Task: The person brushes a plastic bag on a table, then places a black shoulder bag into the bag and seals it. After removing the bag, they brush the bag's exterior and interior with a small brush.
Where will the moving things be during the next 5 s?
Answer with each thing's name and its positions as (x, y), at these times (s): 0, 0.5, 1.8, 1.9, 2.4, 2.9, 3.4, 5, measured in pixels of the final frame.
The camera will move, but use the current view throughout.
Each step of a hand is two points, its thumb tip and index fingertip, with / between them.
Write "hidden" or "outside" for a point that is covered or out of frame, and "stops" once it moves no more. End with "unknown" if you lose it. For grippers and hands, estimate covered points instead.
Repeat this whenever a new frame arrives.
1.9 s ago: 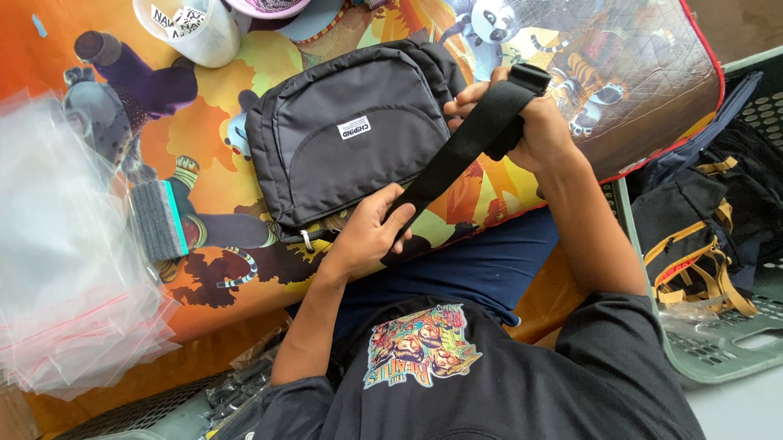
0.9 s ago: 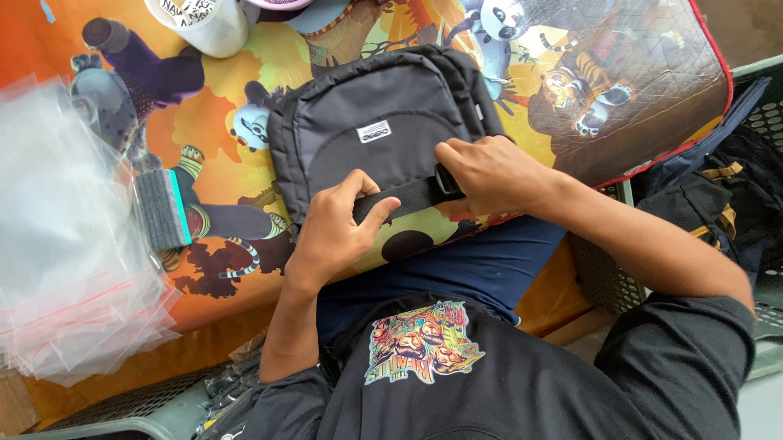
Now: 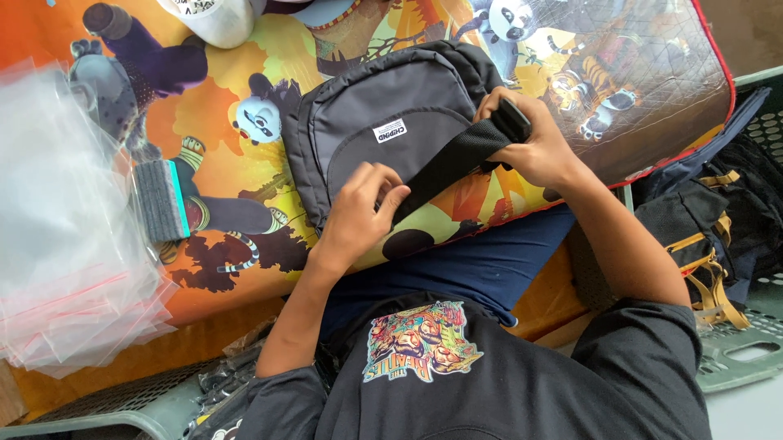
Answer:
black shoulder bag: (394, 132) (391, 131) (399, 119) (409, 124) (411, 121) (411, 122) (400, 130) (383, 123)
left hand: (404, 183)/(394, 188) (390, 203)/(380, 194) (380, 177)/(370, 188) (388, 186)/(383, 196) (399, 212)/(372, 179) (344, 214)/(355, 181) (331, 206)/(346, 186) (366, 196)/(376, 163)
right hand: (472, 151)/(480, 127) (482, 166)/(461, 134) (411, 193)/(406, 186) (413, 193)/(407, 186) (432, 180)/(427, 173) (426, 189)/(419, 181) (437, 217)/(432, 202) (427, 153)/(462, 110)

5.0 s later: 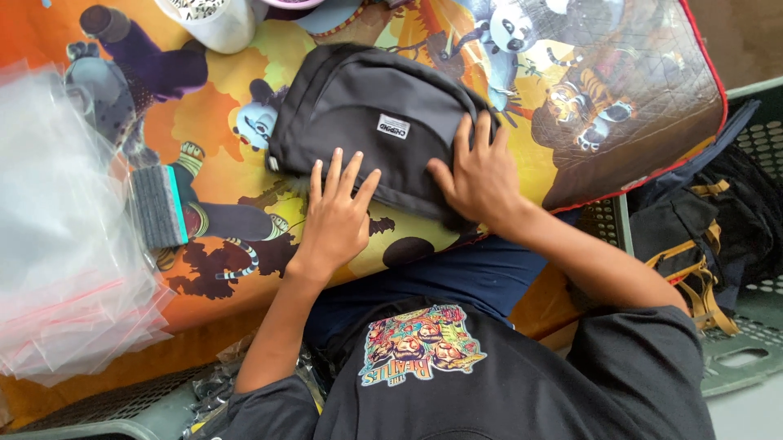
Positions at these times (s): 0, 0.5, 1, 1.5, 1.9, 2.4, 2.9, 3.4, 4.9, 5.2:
black shoulder bag: (385, 132) (358, 153) (359, 156) (359, 155) (360, 156) (361, 160) stops
purple toothbrush: hidden hidden (447, 5) (467, 242) (445, 255) (418, 112) (434, 200) (459, 174) (457, 198) (466, 211)
left hand: (367, 204)/(377, 172) (395, 202)/(374, 146) (386, 197)/(377, 149) (388, 197)/(378, 149) (388, 198)/(380, 151) (383, 197)/(380, 153) (386, 199)/(386, 158) (389, 204)/(391, 162) stops
right hand: (428, 162)/(463, 120) (458, 78)/(457, 67) (450, 8)/(453, 9) (486, 203)/(489, 206) (481, 218)/(472, 231) (453, 125)/(439, 121) (486, 187)/(480, 184) (491, 172)/(482, 175) (483, 223)/(475, 211) (499, 232)/(489, 222)

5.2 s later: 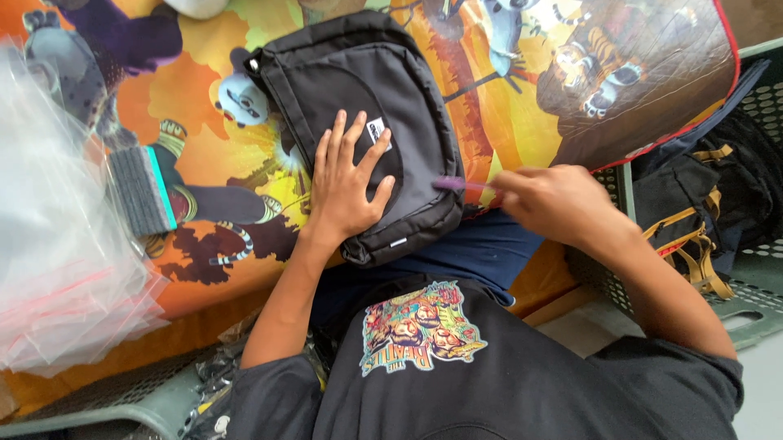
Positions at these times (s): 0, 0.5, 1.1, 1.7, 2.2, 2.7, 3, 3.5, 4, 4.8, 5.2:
purple toothbrush: (470, 186) (422, 207) (434, 205) (462, 226) (481, 182) (518, 143) (486, 193) (498, 143) (447, 54) (432, 41) (491, 86)
left hand: (392, 179)/(390, 134) (377, 182)/(386, 181) (385, 190)/(387, 183) (415, 205)/(409, 197) (413, 199)/(405, 203) (415, 195)/(405, 201) (416, 200)/(408, 196) (380, 84)/(380, 58) (367, 70)/(371, 60) (363, 80)/(371, 59) (363, 83)/(375, 62)
right hand: (505, 207)/(494, 197) (460, 223)/(461, 223) (472, 221)/(471, 221) (499, 223)/(500, 223) (519, 176)/(521, 177) (553, 155)/(558, 154) (526, 184)/(529, 186) (532, 155)/(531, 151) (479, 61)/(485, 67) (467, 40)/(468, 40) (518, 102)/(518, 100)

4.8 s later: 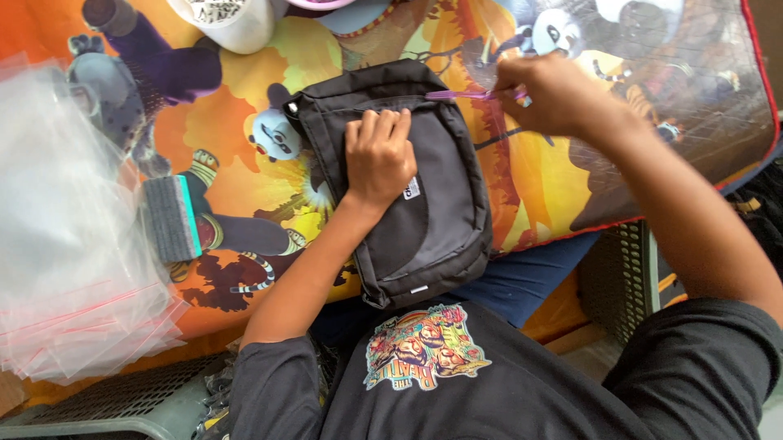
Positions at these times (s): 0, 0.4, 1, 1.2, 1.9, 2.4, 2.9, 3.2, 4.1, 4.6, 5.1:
purple toothbrush: (467, 94) (525, 147) (532, 151) (535, 152) (468, 163) (480, 219) (450, 138) (482, 223) (458, 129) (498, 310) (476, 210)
left hand: (396, 131)/(406, 112) (396, 134)/(409, 115) (408, 135)/(417, 116) (435, 153)/(438, 147) (435, 191)/(443, 163) (431, 188)/(441, 162) (433, 190)/(442, 163) (431, 188)/(442, 161) (433, 190)/(443, 164) (432, 189)/(443, 164) (413, 187)/(425, 184)
right hand: (503, 97)/(504, 96) (551, 167)/(551, 163) (529, 184)/(532, 183) (559, 181)/(559, 181) (483, 199)/(483, 183) (499, 262)/(498, 244) (470, 177)/(467, 163) (507, 261)/(502, 242) (484, 173)/(475, 152) (537, 315)/(527, 305) (510, 248)/(506, 243)

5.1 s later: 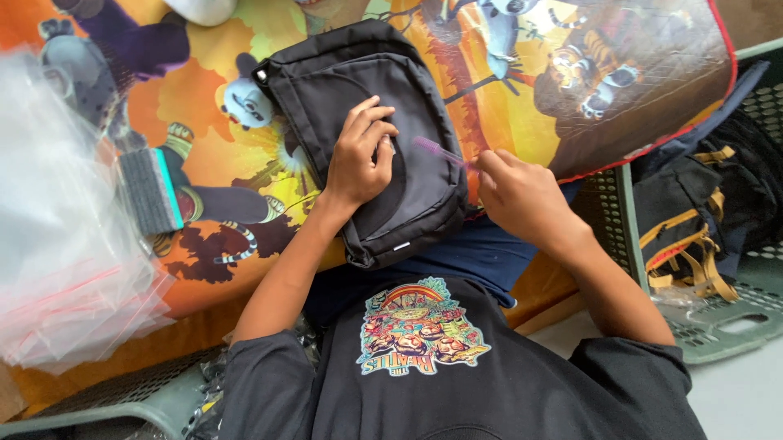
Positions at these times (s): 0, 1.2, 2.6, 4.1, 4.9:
black shoulder bag: (367, 142) (399, 129) (400, 132) (405, 137) (405, 140)
purple toothbrush: (448, 155) (458, 83) (414, 187) (425, 121) (502, 80)
left hand: (385, 138)/(397, 135) (309, 177)/(325, 170) (378, 156)/(349, 127) (384, 163)/(354, 130) (323, 128)/(292, 119)
right hand: (483, 189)/(479, 185) (470, 119)/(480, 94) (451, 195)/(454, 193) (463, 102)/(455, 102) (524, 110)/(524, 99)

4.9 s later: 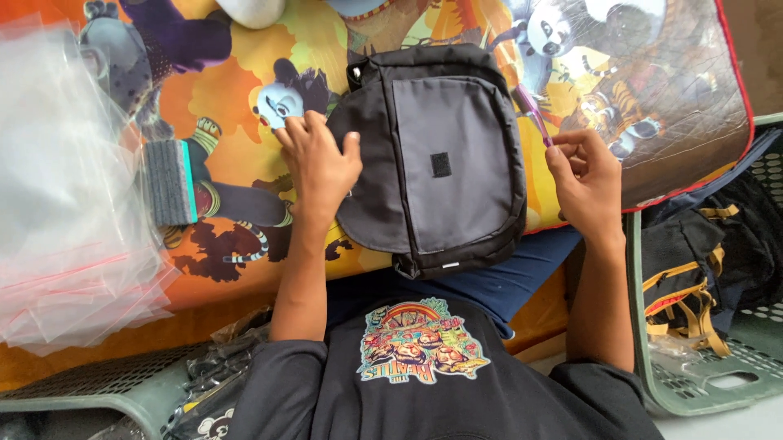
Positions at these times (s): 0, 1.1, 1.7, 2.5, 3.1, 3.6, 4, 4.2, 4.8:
purple toothbrush: (536, 116) (426, 84) (422, 114) (412, 223) (423, 254) (467, 161) (466, 89) (488, 103) (560, 163)
left hand: (353, 139)/(325, 127) (381, 153)/(371, 122) (361, 129)/(346, 129) (356, 124)/(347, 135) (360, 121)/(349, 130) (364, 121)/(350, 128) (360, 120)/(350, 127) (363, 121)/(350, 125) (483, 126)/(516, 109)
right hand: (554, 147)/(556, 137) (460, 96)/(455, 94) (451, 144)/(450, 138) (445, 259)/(432, 242) (468, 256)/(465, 258) (496, 185)/(487, 175) (498, 114)/(494, 111) (527, 98)/(517, 97) (575, 185)/(575, 177)

